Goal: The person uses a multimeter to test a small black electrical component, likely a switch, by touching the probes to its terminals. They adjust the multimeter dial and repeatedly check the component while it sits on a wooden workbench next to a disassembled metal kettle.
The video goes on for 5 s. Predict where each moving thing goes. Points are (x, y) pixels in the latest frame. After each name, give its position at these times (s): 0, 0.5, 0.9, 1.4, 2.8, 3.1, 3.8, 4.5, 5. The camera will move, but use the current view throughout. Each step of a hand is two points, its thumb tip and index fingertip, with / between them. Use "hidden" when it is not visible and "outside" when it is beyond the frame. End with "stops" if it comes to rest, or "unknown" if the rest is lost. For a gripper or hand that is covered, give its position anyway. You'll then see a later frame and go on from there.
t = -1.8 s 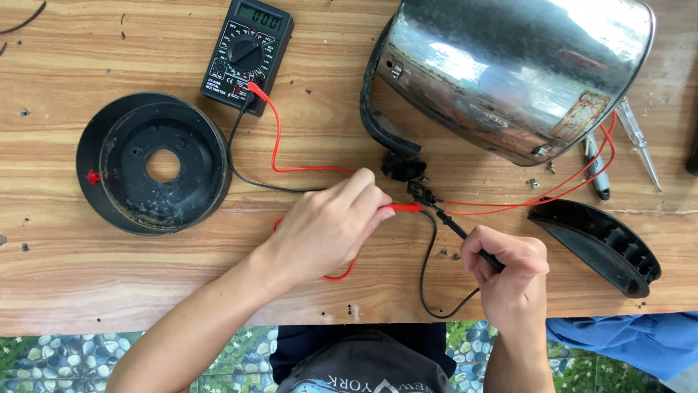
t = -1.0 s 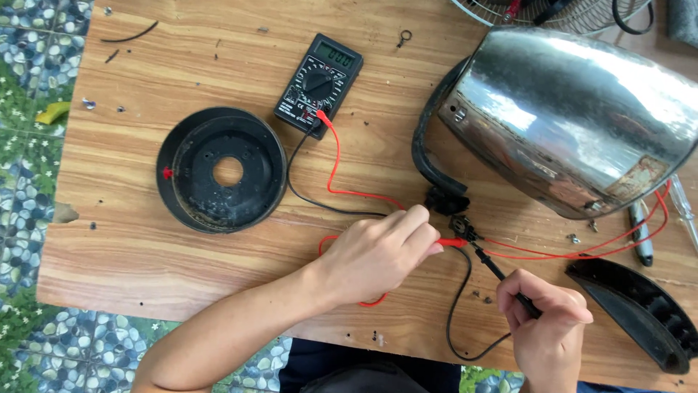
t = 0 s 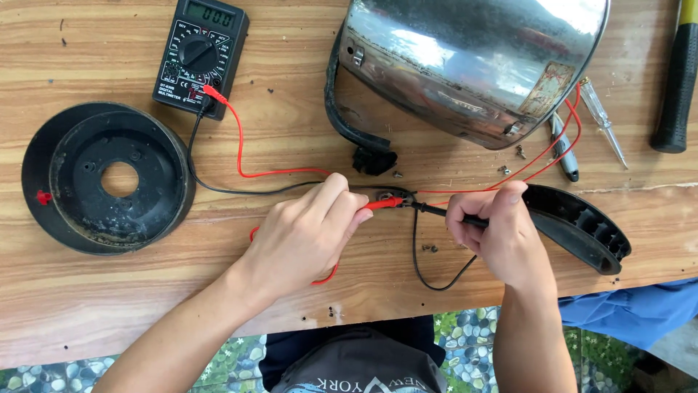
red multimeter probe: (375, 205) (378, 208) (377, 210) (377, 209) (373, 216) (372, 215) (363, 223) stops
black multimeter probe: (453, 215) (456, 212) (451, 207) (451, 205) (440, 215) (439, 215) (441, 232) (430, 219) (403, 230)
small black switch with red wires: (392, 198) (392, 199) (388, 200) (388, 200) (380, 217) (380, 218) (377, 209) (373, 217) (377, 227)
left hand: (367, 210)/(352, 209) (373, 216)/(345, 224) (373, 218)/(344, 226) (372, 217)/(343, 227) (364, 217)/(344, 233) (366, 220)/(342, 235) (357, 220)/(326, 236) (357, 213)/(326, 232) (352, 217)/(333, 237)
right hand: (515, 187)/(463, 246) (506, 184)/(461, 244) (515, 177)/(465, 239) (515, 172)/(462, 237) (513, 176)/(460, 243) (514, 175)/(461, 245) (488, 215)/(465, 265) (457, 169)/(461, 249) (407, 195)/(441, 254)

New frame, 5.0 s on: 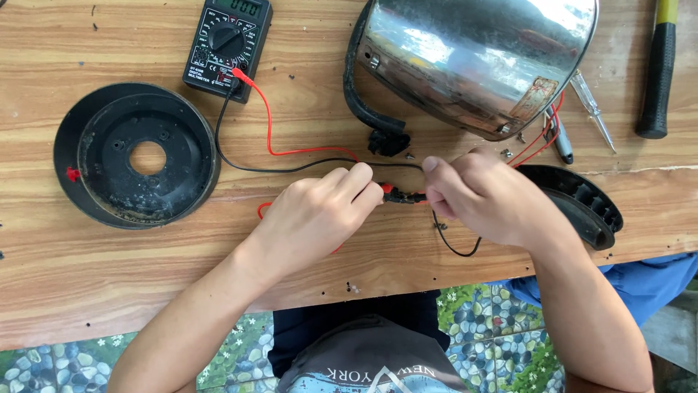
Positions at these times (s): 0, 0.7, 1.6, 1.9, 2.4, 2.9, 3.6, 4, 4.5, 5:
red multimeter probe: (385, 188) (385, 203) (383, 204) (383, 204) (360, 182) (410, 201) (441, 203) (402, 217) (385, 200) (383, 190)
black multimeter probe: (420, 198) (409, 203) (413, 208) (414, 210) (477, 184) (406, 161) (447, 172) (395, 185) (437, 198) (452, 202)
left hand: (372, 187)/(355, 205) (364, 189)/(355, 209) (364, 195)/(357, 215) (383, 201)/(355, 215) (320, 182)/(347, 176) (364, 225)/(403, 179) (388, 209)/(395, 191) (372, 241)/(345, 234) (371, 224)/(338, 230) (366, 200)/(338, 212)
right hand: (423, 165)/(455, 219) (413, 177)/(447, 221) (421, 177)/(455, 227) (422, 188)/(443, 218) (499, 240)/(462, 223) (449, 168)/(426, 216) (473, 175)/(459, 237) (415, 189)/(418, 243) (484, 184)/(432, 230) (522, 166)/(464, 231)

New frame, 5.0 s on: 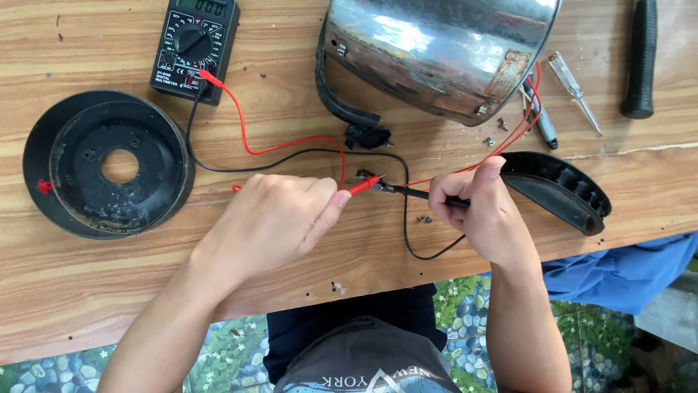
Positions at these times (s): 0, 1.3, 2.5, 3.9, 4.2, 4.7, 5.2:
red multimeter probe: (359, 188) (358, 198) (362, 198) (344, 180) (335, 165) (323, 166) (344, 175)
black multimeter probe: (431, 196) (404, 200) (405, 202) stops
left hand: (341, 199)/(314, 213) (341, 205)/(316, 222) (342, 203)/(319, 224) (324, 183)/(336, 180) (313, 183)/(331, 160) (314, 186)/(302, 211) (330, 182)/(309, 206)
right hand: (497, 155)/(446, 226) (420, 192)/(439, 234) (421, 194)/(441, 234) (419, 186)/(438, 233) stops

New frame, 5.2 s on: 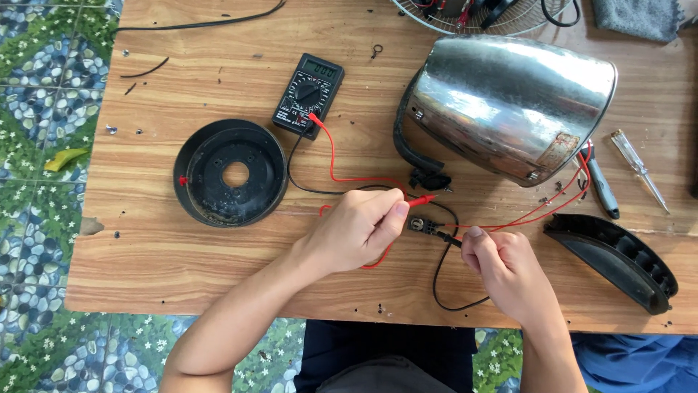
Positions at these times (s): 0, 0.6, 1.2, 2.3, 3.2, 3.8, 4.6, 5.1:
red multimeter probe: (413, 202) (417, 219) (423, 223) hidden hidden hidden hidden hidden
black multimeter probe: (456, 242) (463, 241) (464, 242) hidden hidden (452, 230) stops
left hand: (402, 205)/(380, 224) (406, 214)/(378, 236) (414, 215)/(389, 237) (453, 233)/(430, 238) (454, 252)/(442, 257) (435, 237)/(412, 246) (436, 230)/(417, 238) (439, 230)/(420, 239)
right hand: (473, 228)/(489, 270) (478, 226)/(491, 274) (481, 229)/(497, 277) (468, 208)/(497, 248) (438, 207)/(460, 224) (461, 222)/(487, 262) (467, 208)/(493, 252) (465, 209)/(492, 251)

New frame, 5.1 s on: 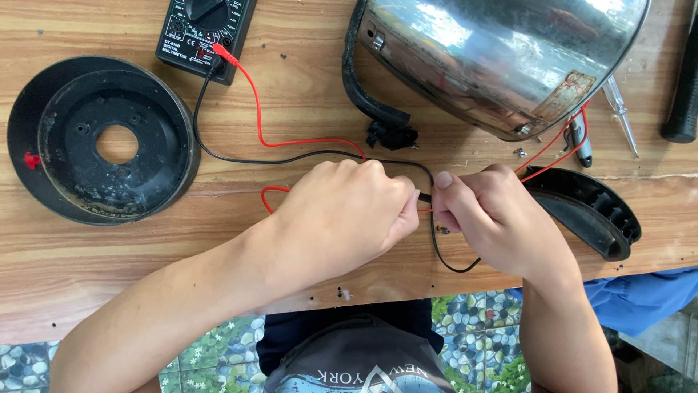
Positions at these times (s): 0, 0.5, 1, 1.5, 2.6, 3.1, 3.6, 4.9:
black multimeter probe: (426, 198) (423, 199) (417, 192) hidden hidden hidden (433, 210) (451, 190)
small black switch with red wires: hidden hidden (390, 182) hidden hidden hidden hidden (411, 177)
left hand: (406, 203)/(382, 214) (415, 201)/(385, 215) (402, 204)/(375, 217) (412, 202)/(383, 217) (426, 184)/(400, 198) (430, 187)/(401, 201) (412, 199)/(374, 218) (404, 227)/(378, 242)
right hand: (438, 176)/(468, 227) (430, 179)/(465, 224) (423, 179)/(452, 207) (425, 190)/(467, 221) (447, 197)/(476, 239) (444, 197)/(479, 236) (449, 190)/(481, 236) (469, 162)/(483, 216)

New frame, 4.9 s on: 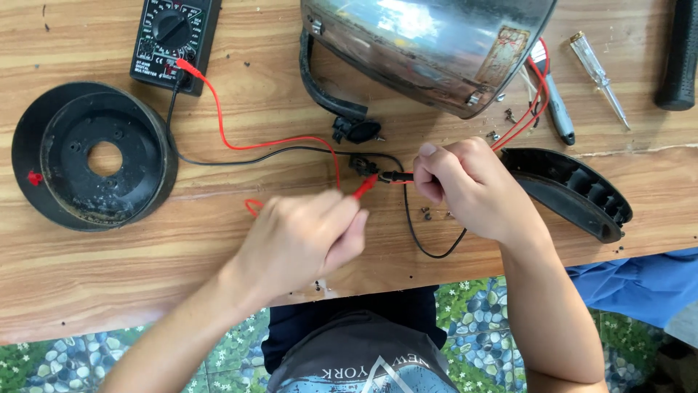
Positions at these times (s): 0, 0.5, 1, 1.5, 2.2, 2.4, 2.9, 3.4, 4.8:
red multimeter probe: (363, 188) (354, 207) (354, 209) (354, 203) (362, 191) (362, 191) (365, 187) (372, 181) (370, 179)
black multimeter probe: (407, 177) (411, 174) (410, 175) (412, 197) (405, 185) (404, 184) (399, 180) stops
small black switch with red wires: (364, 167) (363, 165) (362, 166) (361, 162) (369, 153) (369, 153) (367, 149) (370, 143) (369, 140)
left hand: (360, 216)/(336, 232) (353, 241)/(333, 252) (354, 242)/(333, 252) (359, 235)/(337, 247) (370, 223)/(348, 234) (370, 222)/(348, 235) (376, 217)/(354, 230) (389, 209)/(365, 229) (390, 207)/(360, 225)
right hand: (421, 148)/(442, 200) (420, 143)/(439, 197) (420, 143)/(439, 198) (436, 179)/(434, 239) (434, 175)/(419, 228) (434, 175)/(417, 228) (430, 172)/(413, 224) (426, 181)/(411, 227) (427, 183)/(412, 228)

